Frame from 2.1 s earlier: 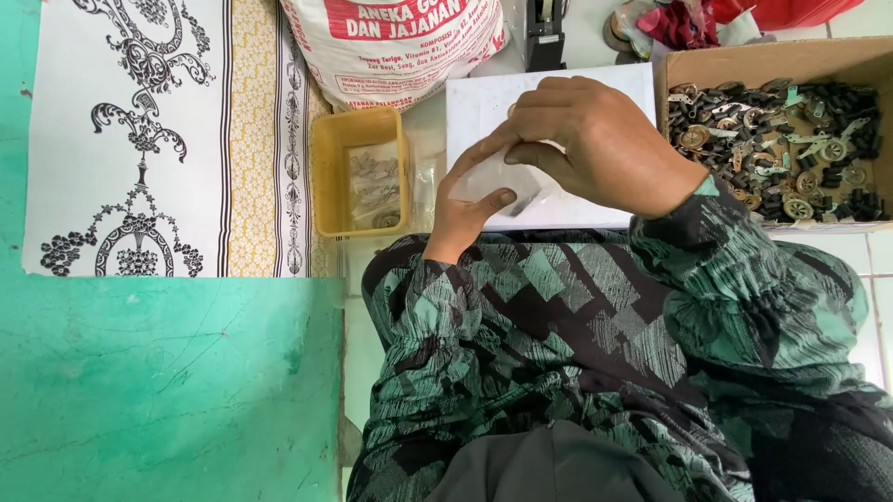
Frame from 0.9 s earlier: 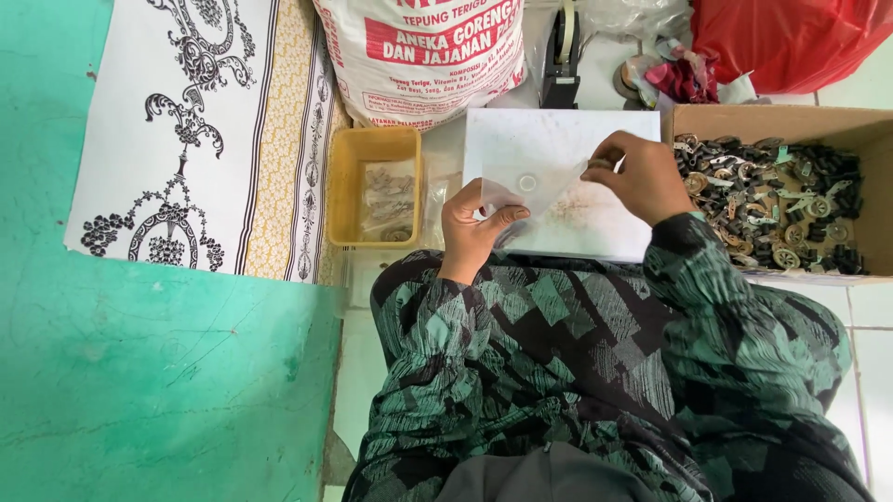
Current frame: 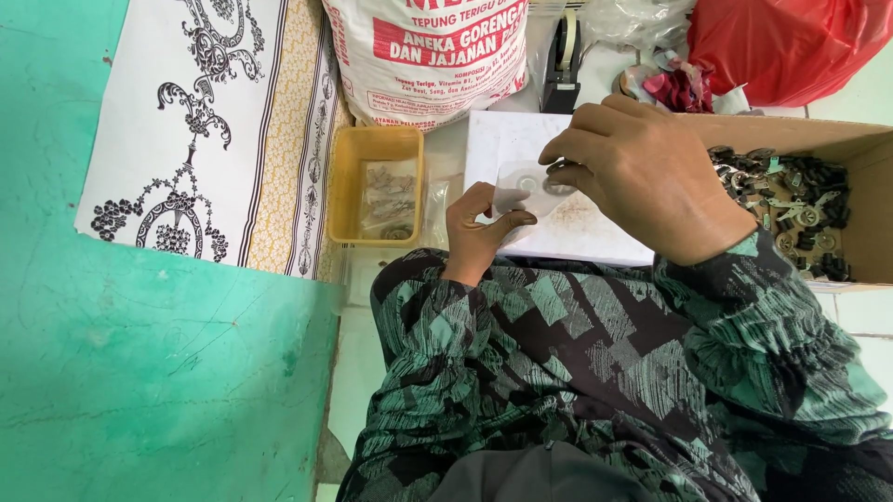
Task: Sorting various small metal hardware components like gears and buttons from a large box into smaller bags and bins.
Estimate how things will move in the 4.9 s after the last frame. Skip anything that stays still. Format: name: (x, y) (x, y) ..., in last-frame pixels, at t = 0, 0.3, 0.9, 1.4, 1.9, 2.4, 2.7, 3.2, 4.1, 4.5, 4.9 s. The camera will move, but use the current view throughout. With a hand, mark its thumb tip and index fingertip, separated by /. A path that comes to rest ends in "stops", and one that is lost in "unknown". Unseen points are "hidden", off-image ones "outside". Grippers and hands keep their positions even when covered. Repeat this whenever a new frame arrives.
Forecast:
clear plastic bag: (527, 199) (525, 203) (555, 146) (584, 180) (567, 211) (574, 217) (573, 210) (568, 192) (526, 186) (568, 193) (561, 191)
round metal wheel: (527, 184) (527, 184) (527, 184) (527, 184) (527, 184) (527, 184) (527, 184) (527, 184) (543, 192) (558, 201) (575, 210)
left hand: (531, 215)/(524, 196) (530, 210)/(523, 192) (530, 206)/(506, 160) (510, 189)/(506, 187) (504, 204)/(497, 207) (502, 209)/(495, 208) (510, 207)/(504, 175) (536, 191)/(511, 148) (503, 182)/(510, 178) (550, 201)/(547, 196) (547, 202)/(545, 194)
right hand: (553, 178)/(553, 154) (558, 163)/(560, 141) (569, 117)/(579, 114) (645, 161)/(650, 155) (625, 208)/(627, 206) (628, 209)/(628, 205) (626, 200)/(629, 197) (600, 182)/(598, 172) (551, 208)/(549, 194) (569, 199)/(566, 190) (569, 224)/(572, 197)

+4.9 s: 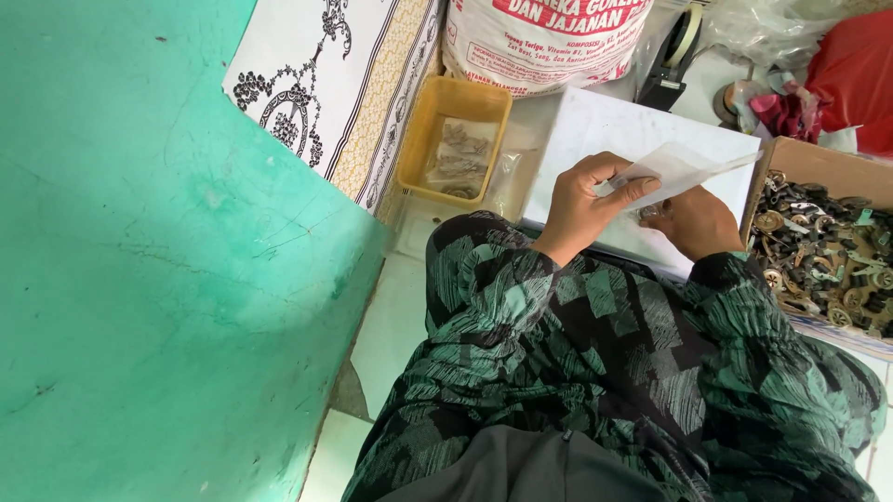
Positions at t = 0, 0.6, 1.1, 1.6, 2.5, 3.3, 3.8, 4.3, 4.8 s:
clear plastic bag: (670, 179) (660, 188) (648, 192) (642, 167) (659, 202) (657, 212) (653, 180) (637, 179) (639, 188)
round metal wheel: (652, 212) (779, 143) (677, 190) hidden hidden hidden hidden hidden hidden
left hand: (652, 186)/(650, 179) (642, 180)/(643, 169) (638, 181)/(640, 170) (619, 190)/(585, 149) (604, 190)/(587, 213) (622, 210)/(613, 197) (609, 209)/(598, 199) (607, 201)/(592, 190) (599, 201)/(591, 175)
right hand: (644, 224)/(653, 198) (790, 144)/(822, 121) (715, 169)/(727, 155) (668, 161)/(680, 155) (717, 202)/(722, 207) (713, 199)/(716, 202) (724, 137)/(744, 120) (630, 214)/(656, 198) (643, 243)/(647, 240)

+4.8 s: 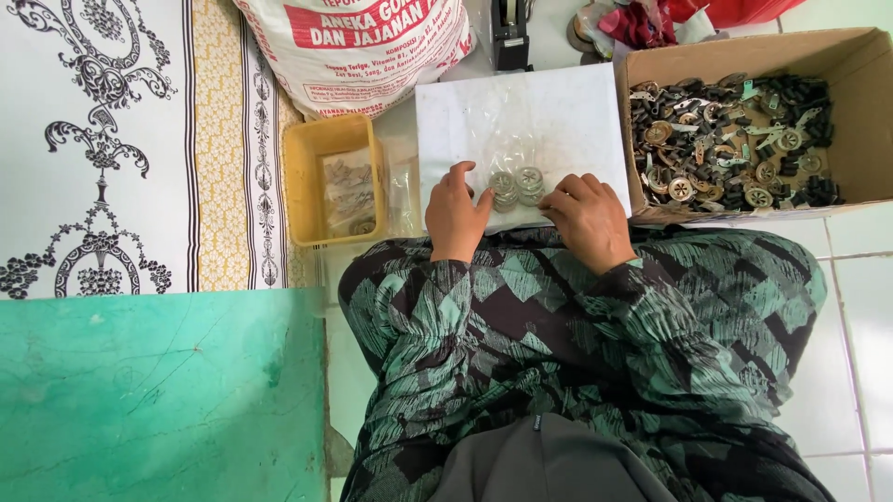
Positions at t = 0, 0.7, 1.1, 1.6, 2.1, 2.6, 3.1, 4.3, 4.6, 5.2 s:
left hand: (486, 189)/(468, 166) (527, 172)/(521, 134) (551, 190)/(552, 155) (489, 133)/(467, 88) (492, 134)/(479, 95) (484, 118)/(486, 106) (494, 130)/(492, 126) (488, 120)/(489, 107) (493, 127)/(491, 113) (493, 135)/(490, 129)
right hand: (544, 210)/(547, 206) (518, 153)/(518, 115) (528, 99)/(541, 72) (530, 104)/(537, 89) (534, 118)/(535, 101) (552, 122)/(531, 124) (552, 112)/(541, 104) (531, 116)/(535, 102) (532, 116)/(536, 109) (552, 129)/(535, 123)

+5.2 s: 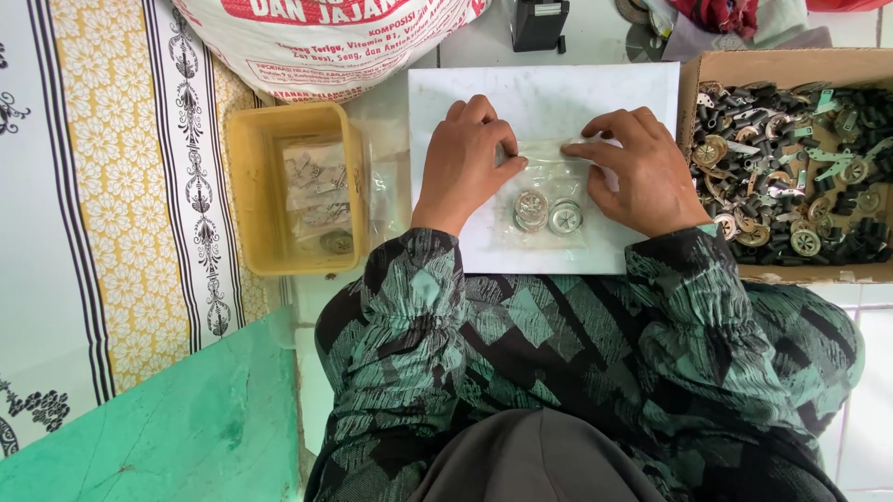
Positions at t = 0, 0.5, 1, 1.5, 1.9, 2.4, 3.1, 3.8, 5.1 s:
left hand: (513, 158)/(510, 152) (519, 156)/(516, 149) (503, 180)/(527, 171) (553, 215)/(550, 184) (540, 202)/(543, 192) (527, 203)/(539, 200) (522, 209)/(539, 200) (523, 197)/(539, 189) (524, 196)/(542, 152)
right hand: (593, 162)/(573, 152) (565, 163)/(571, 140) (588, 164)/(577, 165) (612, 111)/(608, 93) (568, 2)/outside outside/(559, 3) (561, 33)/(572, 46) (564, 55)/(566, 57) (550, 177)/(556, 180)

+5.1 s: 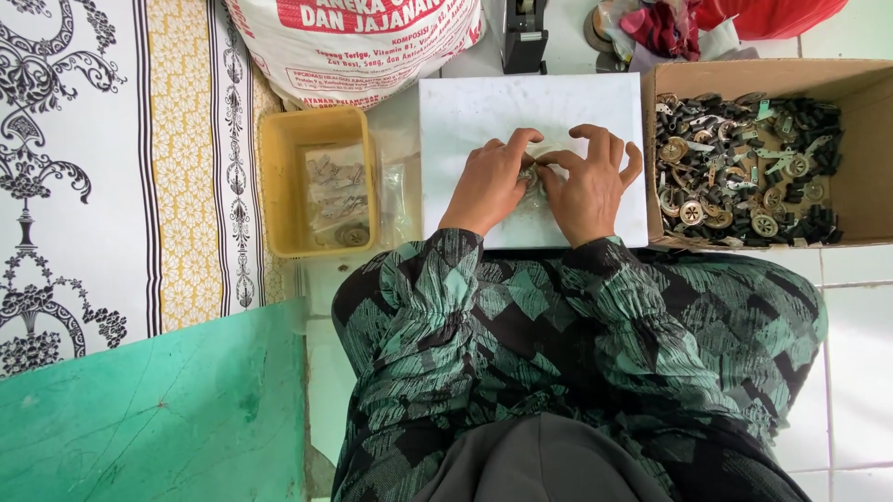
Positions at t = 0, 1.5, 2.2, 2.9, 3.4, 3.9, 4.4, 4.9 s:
clear plastic bag: (533, 188) (527, 219) (556, 213) (548, 204) (537, 204) (579, 217) (585, 224) (431, 193)
left hand: (521, 183)/(536, 140) (488, 215)/(495, 203) (535, 240)/(524, 190) (486, 209)/(440, 178) (513, 190)/(501, 186) (564, 196)/(552, 186) (580, 231)/(574, 218) (426, 219)/(421, 206)
right hand: (542, 166)/(548, 166) (572, 188)/(576, 171) (573, 231)/(583, 186) (546, 263)/(562, 208) (562, 245)/(587, 201) (621, 229)/(624, 197) (627, 236)/(637, 208) (552, 249)/(558, 218)

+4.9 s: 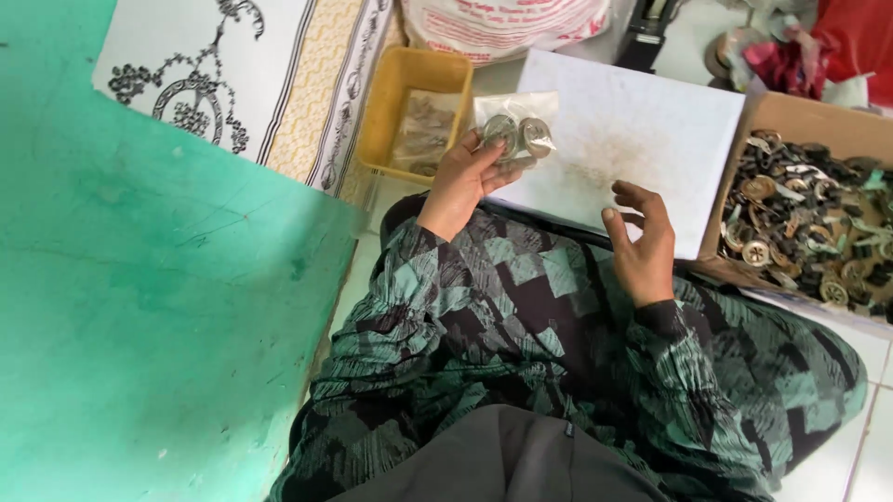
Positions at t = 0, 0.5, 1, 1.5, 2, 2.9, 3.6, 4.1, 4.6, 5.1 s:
clear plastic bag: (515, 130) (457, 139) (437, 102) (428, 92) (430, 100) stops
small black tube: hidden hidden hidden hidden hidden hidden hidden (846, 160) (641, 140) (587, 132)
left hand: (504, 139)/(503, 133) (421, 148)/(407, 119) (412, 114)/(407, 86) (410, 106)/(408, 75) (526, 138)/(535, 69) (790, 204)/(817, 194) (766, 215)/(775, 203) (847, 165)/(840, 162) (640, 148)/(641, 146) (583, 140)/(584, 134)
right hand: (605, 208)/(620, 183) (454, 141)/(471, 98) (448, 102)/(438, 85) (482, 117)/(461, 99) (611, 206)/(601, 198) (839, 208)/(832, 197) (804, 230)/(814, 217) (818, 198)/(813, 188) (802, 213)/(799, 213) (828, 163)/(837, 150)

